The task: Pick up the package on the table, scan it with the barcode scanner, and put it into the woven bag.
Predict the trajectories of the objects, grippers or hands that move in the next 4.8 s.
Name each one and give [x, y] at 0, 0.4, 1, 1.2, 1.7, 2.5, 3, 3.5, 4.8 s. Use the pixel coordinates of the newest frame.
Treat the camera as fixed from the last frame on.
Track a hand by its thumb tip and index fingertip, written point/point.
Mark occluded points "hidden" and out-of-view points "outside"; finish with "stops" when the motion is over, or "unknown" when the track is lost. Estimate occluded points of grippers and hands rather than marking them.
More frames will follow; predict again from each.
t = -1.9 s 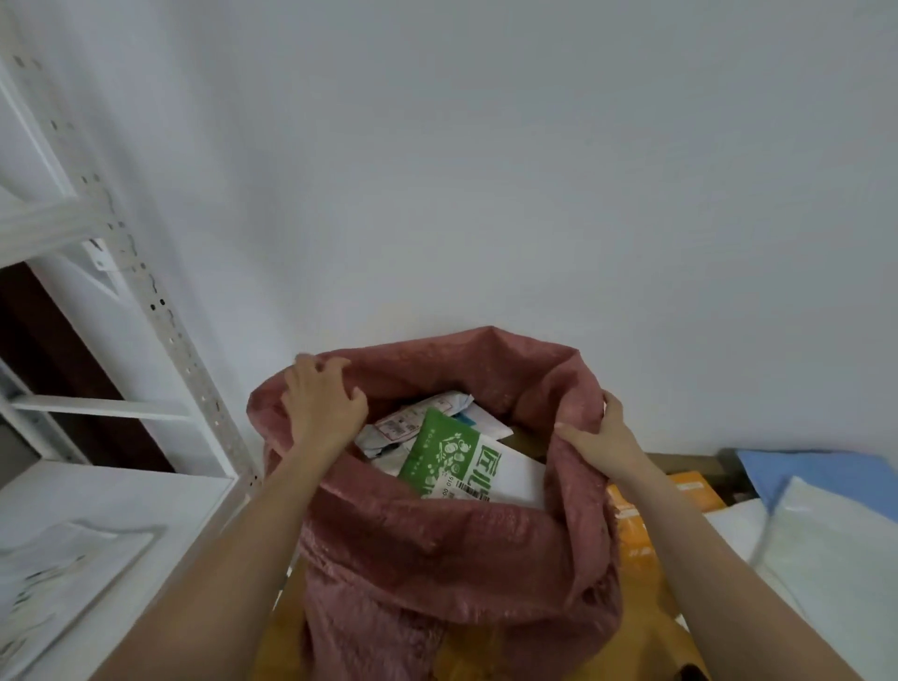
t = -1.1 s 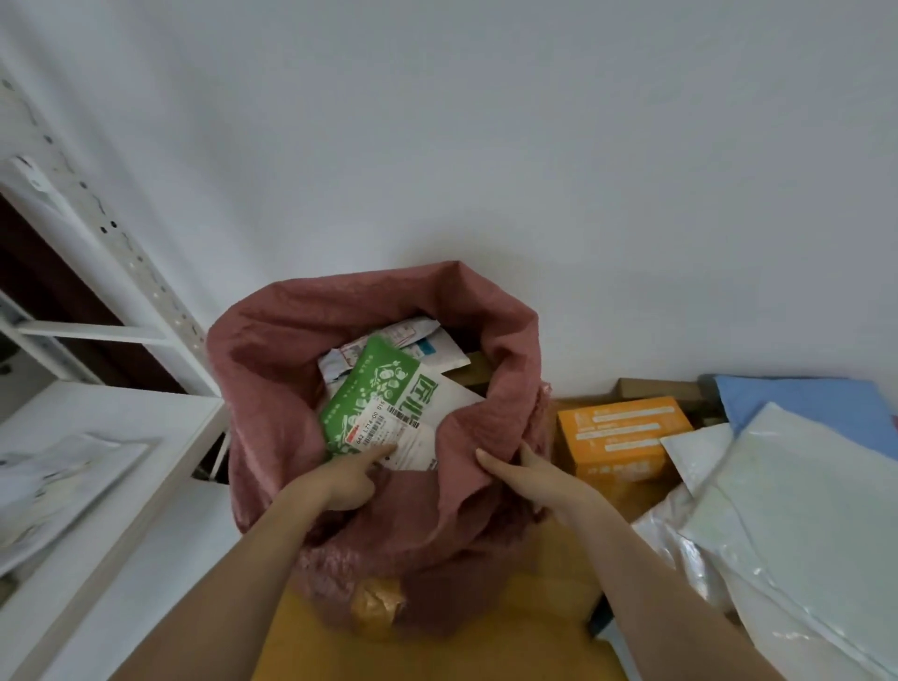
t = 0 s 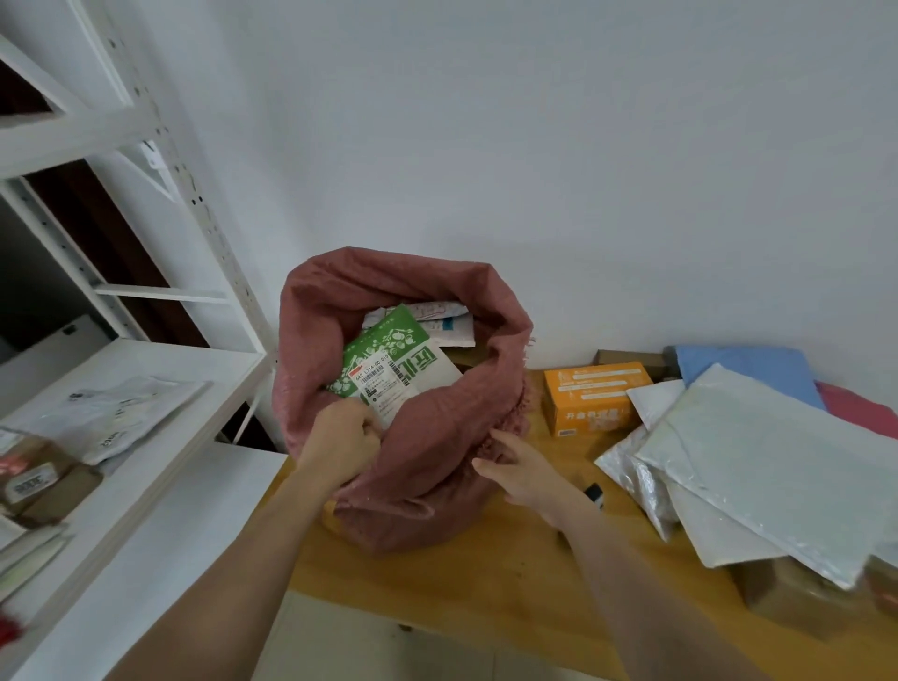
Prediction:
red woven bag: [404, 400] [439, 381] stops
barcode scanner: [592, 498] [592, 498] [592, 498] [592, 498] [592, 498] [592, 498] [592, 498] [587, 536] [760, 326]
large white plastic mailer: [775, 470] [775, 470] [744, 472] [743, 472] [768, 420] [638, 397] [508, 368] [485, 384] [535, 313]
left hand: [361, 432]/[377, 443] [553, 395]/[569, 406] [624, 453]/[637, 464] [620, 444]/[638, 453] [626, 413]/[637, 413] [652, 398]/[638, 388] [517, 389]/[518, 386] [485, 403]/[474, 404] [559, 339]/[553, 328]
right hand: [471, 457]/[486, 429] [641, 428]/[640, 406] [732, 508]/[733, 446] [738, 496]/[721, 447] [783, 395]/[764, 372] [781, 384]/[770, 358] [625, 477]/[614, 475] [583, 562]/[572, 547] [779, 314]/[750, 341]

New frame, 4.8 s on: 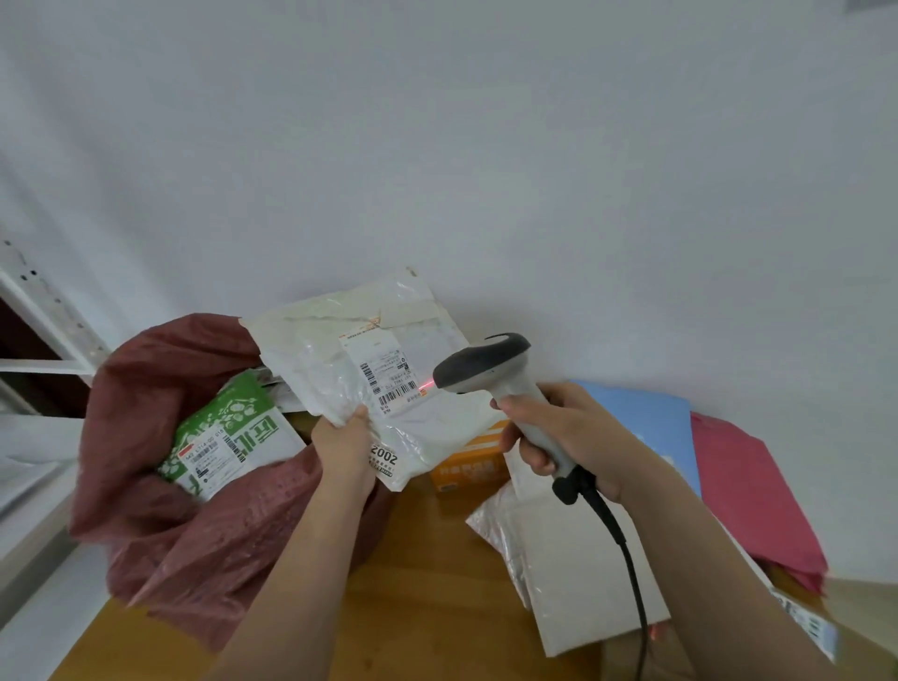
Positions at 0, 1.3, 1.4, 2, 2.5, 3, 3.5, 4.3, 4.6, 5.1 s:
red woven bag: [210, 484] [210, 484] [210, 484] [210, 484] [190, 467] [240, 472] [264, 486] stops
barcode scanner: [516, 400] [419, 384] [405, 387] [369, 404] [415, 399] [482, 369] [552, 368] [558, 372] [559, 349] [525, 346]
large white plastic mailer: [376, 372] [255, 386] [255, 411] [236, 414] [220, 428] stops
small white envelope: [528, 475] [528, 475] [528, 475] [528, 475] [528, 475] [528, 475] [528, 475] [495, 399] [484, 379] [449, 358]
left hand: [365, 410]/[358, 399] [232, 434]/[215, 419] [216, 442]/[200, 434] [219, 411]/[161, 447] [342, 449]/[348, 430] [384, 426]/[373, 405] [498, 442]/[495, 436] [463, 395]/[464, 396] [460, 378]/[456, 377] [409, 360]/[398, 344]
right hand: [499, 398]/[496, 422] [395, 372]/[398, 393] [380, 371]/[385, 387] [347, 390]/[356, 398] [391, 385]/[403, 395] [461, 354]/[465, 367] [534, 358]/[532, 370] [543, 361]/[540, 376] [545, 335]/[540, 353] [504, 332]/[504, 360]

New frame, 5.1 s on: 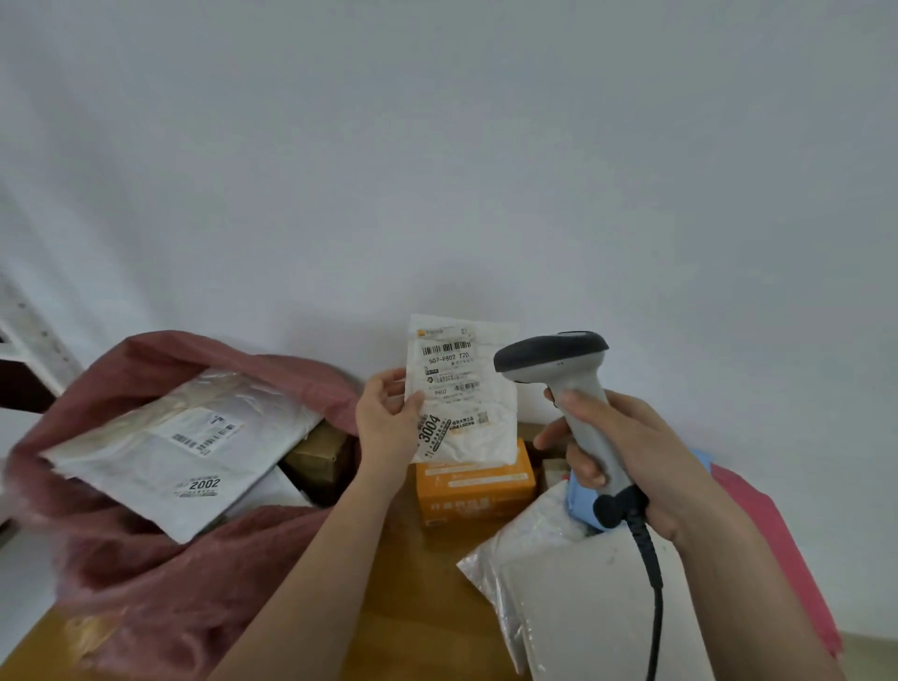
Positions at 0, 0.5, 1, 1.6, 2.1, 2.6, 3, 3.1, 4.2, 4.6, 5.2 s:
barcode scanner: [579, 410] [491, 419] [389, 448] [318, 491] [469, 534] [853, 619] outside outside [728, 562] [779, 588] [871, 605]
small white envelope: [462, 392] [373, 399] [298, 429] [165, 476] [234, 492] [314, 495] stops
cream padded mailer: [603, 611] [603, 611] [603, 611] [603, 611] [603, 611] [603, 611] [618, 618] [622, 622] [462, 479] [397, 478] [416, 482]
left hand: [418, 392]/[406, 374] [333, 407]/[319, 392] [260, 434]/[244, 420] [179, 491]/[142, 467] [287, 487]/[276, 469] [603, 602]/[584, 575] outside/[671, 618] [691, 680]/[669, 621] [433, 528]/[422, 486] [437, 546]/[414, 495] [460, 558]/[454, 516]
right hand: [558, 392]/[545, 419] [468, 405]/[459, 447] [354, 440]/[366, 480] [273, 481]/[294, 499] [435, 520]/[439, 521] [815, 584]/[793, 591] [888, 634]/[851, 624] [881, 637]/[845, 627] [722, 544]/[664, 567] [762, 552]/[706, 594] [877, 586]/[757, 585]

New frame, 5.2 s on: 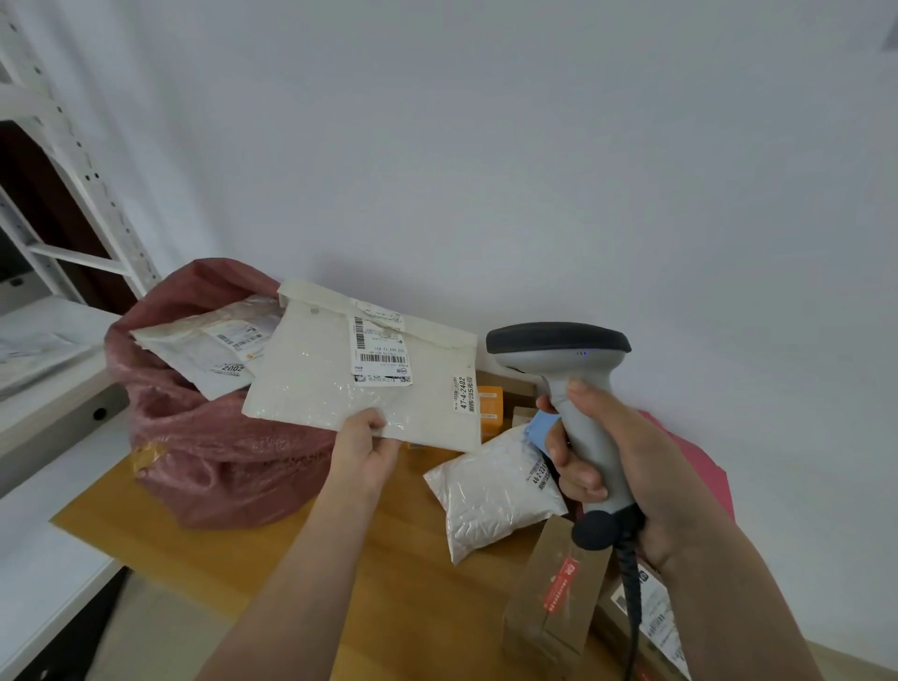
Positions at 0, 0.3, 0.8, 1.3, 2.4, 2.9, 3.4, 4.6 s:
barcode scanner: [579, 414] [534, 401] [384, 368] [355, 365] [654, 527] [668, 550] [624, 531] [517, 509]
cream padded mailer: [368, 368] [336, 358] [196, 347] [261, 352] [283, 359] stops
small cardboard box with red sticker: [557, 597] [557, 597] hidden hidden [568, 567] [565, 578] [514, 504] [354, 468]
left hand: [392, 427]/[392, 397] [358, 417]/[358, 388] [203, 368]/[176, 362] [242, 354]/[230, 341] [599, 619]/[572, 556] [579, 625]/[550, 548] [495, 536]/[454, 492] [348, 497]/[326, 462]
right hand: [566, 388]/[529, 409] [522, 376]/[488, 397] [361, 342]/[360, 367] [334, 343]/[338, 371] [631, 491]/[621, 511] [643, 518]/[630, 526] [602, 499]/[582, 514] [488, 492]/[485, 509]

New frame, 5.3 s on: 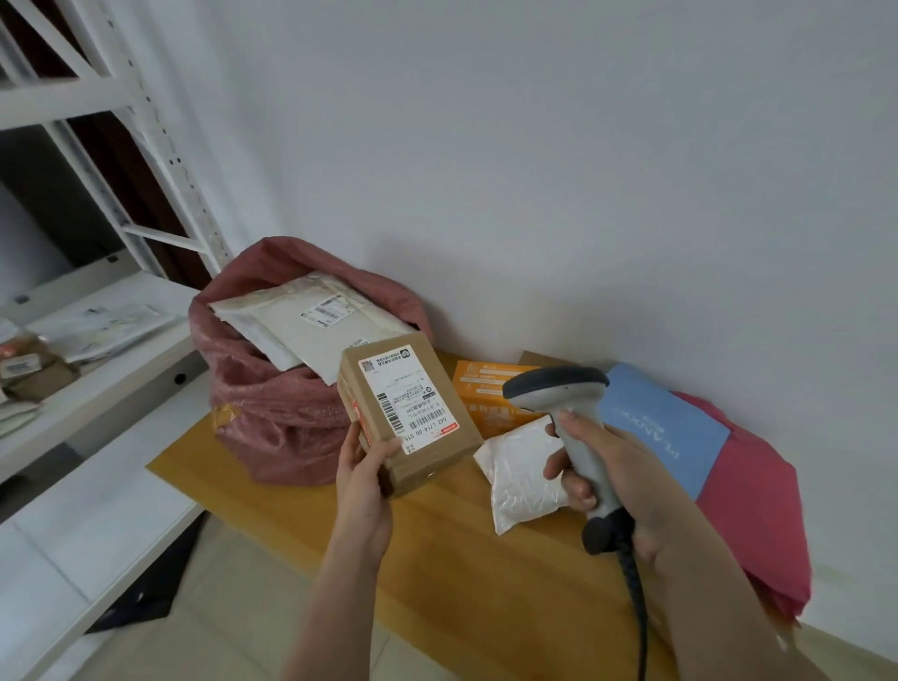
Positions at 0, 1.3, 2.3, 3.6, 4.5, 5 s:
barcode scanner: [578, 440] [453, 376] [849, 609] [658, 573] [642, 404] [625, 408]
small cardboard box with red sticker: [408, 410] [324, 304] stops
long cardboard box with blue-marked label: [675, 581] [675, 581] [755, 640] [592, 574] [443, 328] [396, 331]
left hand: [404, 444]/[370, 412] [311, 312]/[297, 298] [713, 603]/[703, 589] [594, 594]/[559, 571] [451, 398]/[424, 351] [408, 391]/[387, 354]
right hand: [553, 410]/[541, 433] [432, 352]/[437, 381] [822, 572]/[815, 583] [630, 559]/[641, 558] [602, 397]/[598, 449] [575, 404]/[592, 470]

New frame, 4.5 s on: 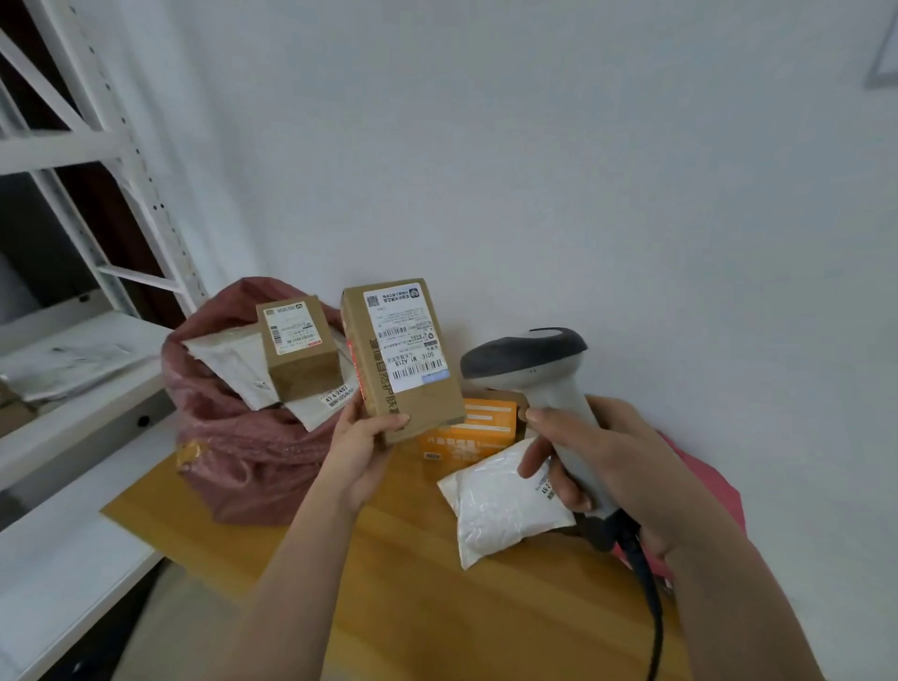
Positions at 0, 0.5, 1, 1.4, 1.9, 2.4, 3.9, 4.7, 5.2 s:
barcode scanner: [558, 414] [536, 413] [386, 420] [381, 369] [343, 352] [273, 312] [562, 417] [555, 420] [553, 368]
long cardboard box with blue-marked label: [403, 358] [360, 361] [269, 384] [266, 380] [248, 373] [205, 322] [230, 341] stops
puffy white plastic pouch: [505, 501] [505, 501] [505, 501] [505, 501] [505, 501] [505, 501] [518, 517] [460, 503] [478, 421]
left hand: [410, 424]/[387, 381] [370, 418]/[353, 384] [280, 442]/[258, 407] [275, 438]/[255, 405] [251, 429]/[230, 397] [190, 335]/[175, 332] [503, 469]/[489, 435] [445, 489]/[443, 467] [451, 391]/[460, 400]
right hand: [525, 408]/[525, 455] [496, 411]/[513, 468] [343, 424]/[367, 467] [346, 372]/[366, 416] [314, 353]/[331, 397] [244, 303]/[262, 322] [543, 401]/[540, 423] [536, 403]/[533, 416] [529, 363]/[532, 365]

